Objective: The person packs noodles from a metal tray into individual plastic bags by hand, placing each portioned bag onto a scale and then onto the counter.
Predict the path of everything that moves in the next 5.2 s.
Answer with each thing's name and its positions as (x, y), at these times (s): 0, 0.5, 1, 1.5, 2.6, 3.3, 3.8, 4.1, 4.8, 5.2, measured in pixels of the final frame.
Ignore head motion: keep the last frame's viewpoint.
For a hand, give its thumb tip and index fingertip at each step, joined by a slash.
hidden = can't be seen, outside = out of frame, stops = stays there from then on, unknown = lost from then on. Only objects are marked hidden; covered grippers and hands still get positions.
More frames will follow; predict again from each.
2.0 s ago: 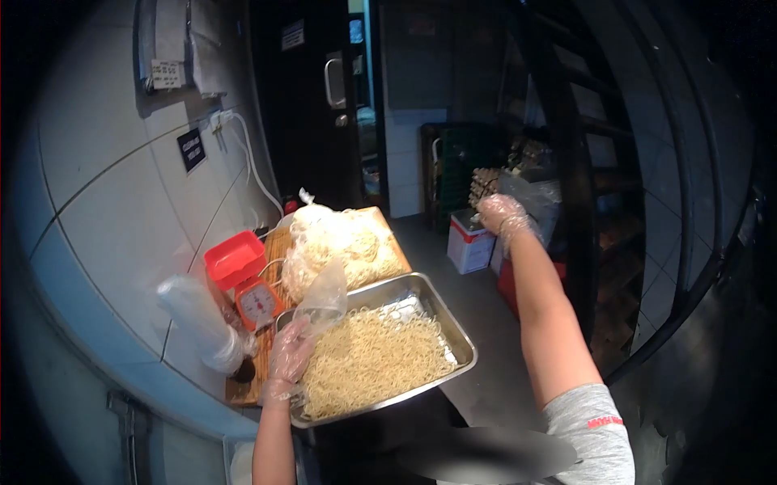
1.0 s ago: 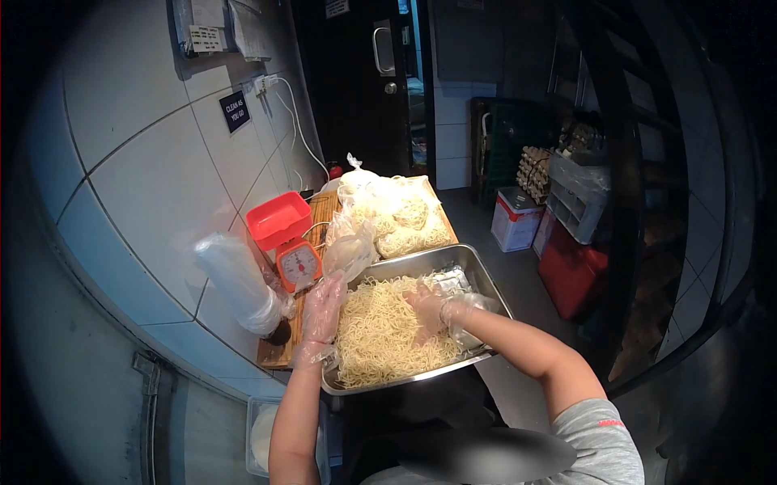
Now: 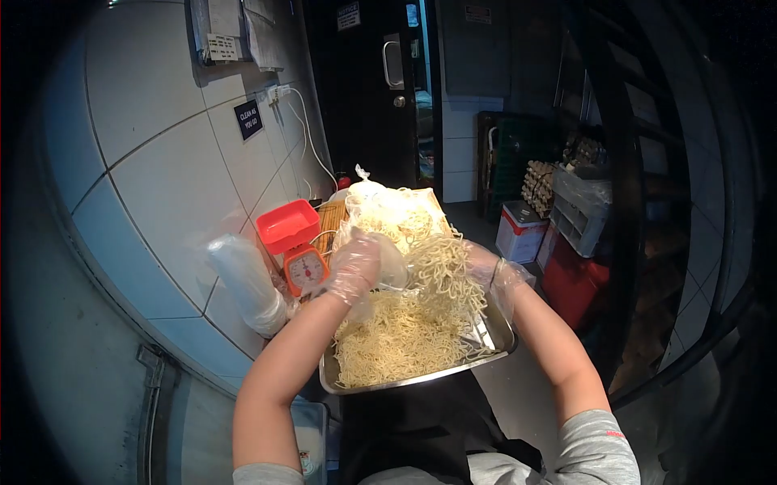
clear plastic noodle bag: (386, 261) (409, 248) (390, 294) (389, 277) (400, 288) (395, 287) (408, 297) (408, 296) (299, 172) (288, 212)
handful of yellow noodles: (442, 269) (432, 276) (414, 293) (390, 286) (400, 297) (395, 299) (410, 307) (410, 308) (302, 184) (289, 216)
left hand: (365, 255)/(365, 244) (407, 278)/(422, 238) (398, 289)/(392, 275) (393, 256)/(401, 234) (392, 265)/(395, 264) (390, 277)/(392, 249) (408, 272)/(415, 265) (402, 269)/(404, 269) (285, 150)/(290, 135) (289, 189)/(287, 186)
right hand: (441, 257)/(429, 252) (436, 260)/(426, 257) (405, 287)/(409, 283) (398, 260)/(409, 225) (389, 246)/(388, 237) (409, 292)/(413, 274) (399, 252)/(401, 249) (407, 233)/(403, 227) (423, 343)/(419, 296) (424, 346)/(420, 296)

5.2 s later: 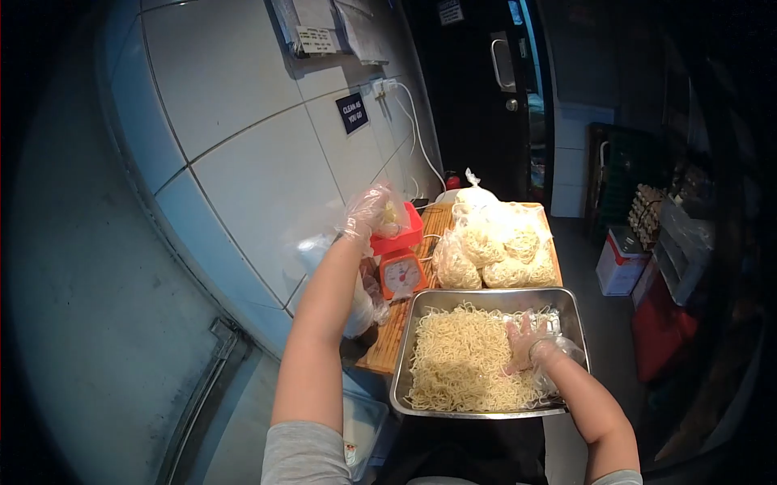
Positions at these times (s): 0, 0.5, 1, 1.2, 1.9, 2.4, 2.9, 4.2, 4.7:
clear plastic noodle bag: (390, 217) (386, 218) (385, 220) (389, 208) (504, 326) (492, 328) (418, 196) (388, 227) (388, 224)
handful of yellow noodles: (390, 221) (389, 219) (386, 220) (392, 211) (501, 343) (490, 343) (418, 209) (390, 233) (391, 228)
left hand: (393, 193)/(390, 188) (374, 197)/(380, 191) (376, 220)/(377, 212) (385, 196)/(388, 181) (500, 303)/(515, 287) (476, 309)/(494, 284) (383, 159)/(392, 133) (377, 202)/(381, 198) (395, 223)/(392, 225)

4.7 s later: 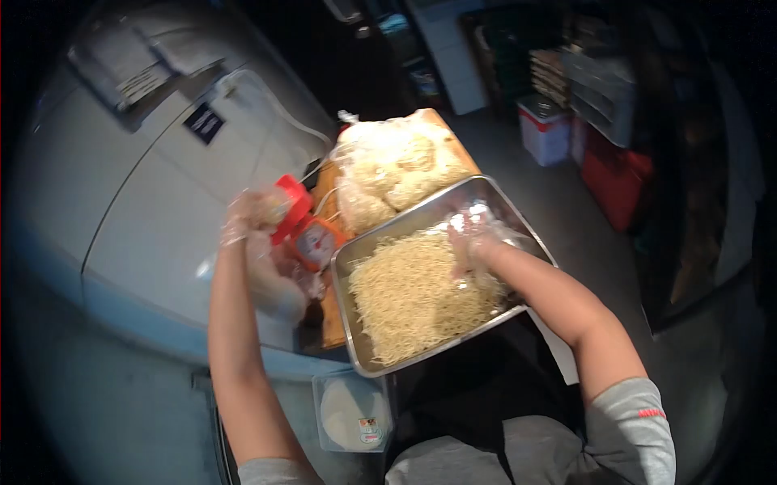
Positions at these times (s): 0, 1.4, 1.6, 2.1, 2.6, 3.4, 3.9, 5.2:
clear plastic noodle bag: (272, 206) (386, 158) (385, 161) (376, 180) stops
clear plastic noodle bag: hidden hidden hidden hidden (227, 266) (189, 255) (284, 210) (339, 232)
handful of yellow noodles: (273, 209) hidden hidden (376, 180) stops
left hand: (274, 201)/(275, 205) (396, 147)/(382, 127) (392, 141)/(381, 130) (310, 177)/(300, 153) (228, 237)/(223, 238) (131, 211)/(132, 209) (206, 139)/(220, 140) (340, 266)/(331, 250)
right hand: (456, 280)/(452, 221) (447, 280)/(447, 228) (448, 281)/(447, 230) (450, 281)/(446, 226) (453, 280)/(447, 226) (453, 274)/(448, 219) (314, 248)/(300, 177) (379, 216)/(345, 193)

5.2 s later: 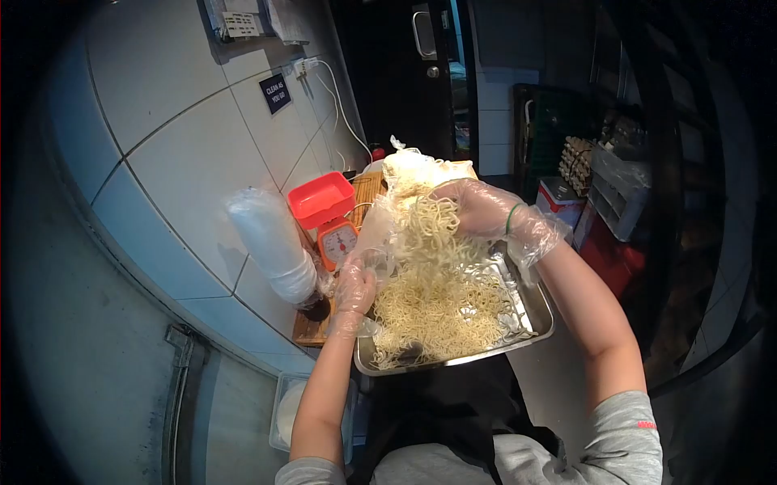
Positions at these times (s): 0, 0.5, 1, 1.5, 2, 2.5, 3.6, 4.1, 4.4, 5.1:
clear plastic noodle bag: (378, 240) (378, 239) (401, 230) (448, 240) (416, 273) (399, 265) (403, 282) (333, 148) (324, 168) (326, 192)
handful of yellow noodles: (431, 227) (442, 297) (475, 252) (460, 277) (436, 277) (406, 283) (407, 292) (337, 162) (331, 176) (328, 192)
left hand: (369, 270)/(364, 254) (367, 273)/(363, 256) (394, 241)/(394, 219) (442, 265)/(451, 227) (419, 273)/(425, 249) (399, 248)/(397, 225) (387, 275)/(390, 250) (321, 116)/(309, 107) (322, 157)/(298, 145) (340, 221)/(320, 199)
right hand: (446, 233)/(421, 206) (445, 328)/(433, 289) (465, 269)/(449, 243) (459, 236)/(448, 230) (424, 263)/(421, 268) (406, 283)/(417, 258) (456, 313)/(455, 274) (449, 324)/(450, 277) (449, 324)/(452, 277) unknown

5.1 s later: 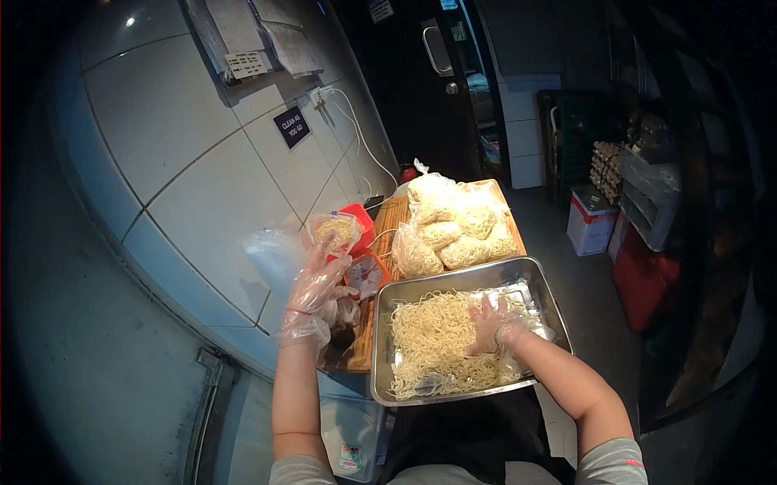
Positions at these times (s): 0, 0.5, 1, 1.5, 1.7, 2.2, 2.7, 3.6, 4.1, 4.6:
clear plastic noodle bag: (335, 232) (345, 199) (447, 216) (455, 216) (446, 224) stops
clear plastic noodle bag: hidden hidden hidden hidden hidden (280, 253) (230, 210) (385, 272) (374, 284) (408, 265)
handful of yellow noodles: (338, 232) (349, 207) (450, 228) (458, 223) (446, 230) stops
handful of yellow noodles: hidden hidden hidden hidden hidden hidden hidden hidden (413, 329) (467, 310)
left hand: (348, 261)/(333, 237) (352, 177)/(328, 161) (447, 197)/(437, 175) (465, 220)/(460, 194) (421, 184)/(422, 175) (292, 238)/(280, 239) (184, 169)/(192, 170) (386, 307)/(380, 285) (384, 311)/(370, 289) (407, 298)/(414, 287)

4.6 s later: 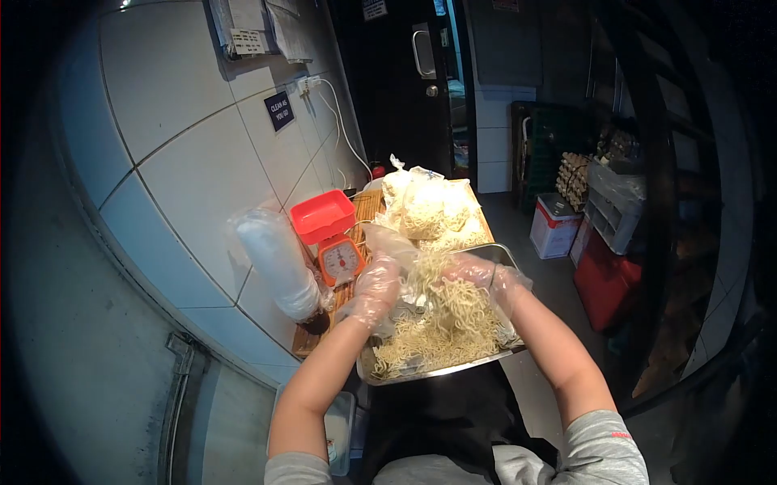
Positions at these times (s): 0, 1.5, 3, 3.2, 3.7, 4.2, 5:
clear plastic noodle bag: (391, 249) (396, 289) (378, 251) (340, 175) (317, 192) (323, 204) (332, 188)
handful of yellow noodles: (449, 291) (396, 303) (379, 265) (344, 188) (325, 201) (324, 205) (334, 200)
left hand: (390, 279)/(395, 270) (393, 277)/(391, 254) (369, 216)/(374, 207) (315, 139)/(317, 136) (315, 185)/(296, 172) (334, 215)/(309, 199) (331, 165)/(316, 149)
right hand: (440, 276)/(426, 272) (416, 286)/(412, 257) (471, 291)/(469, 279) (464, 309)/(460, 299) (462, 308)/(454, 291) (460, 306)/(451, 290) (473, 327)/(462, 306)

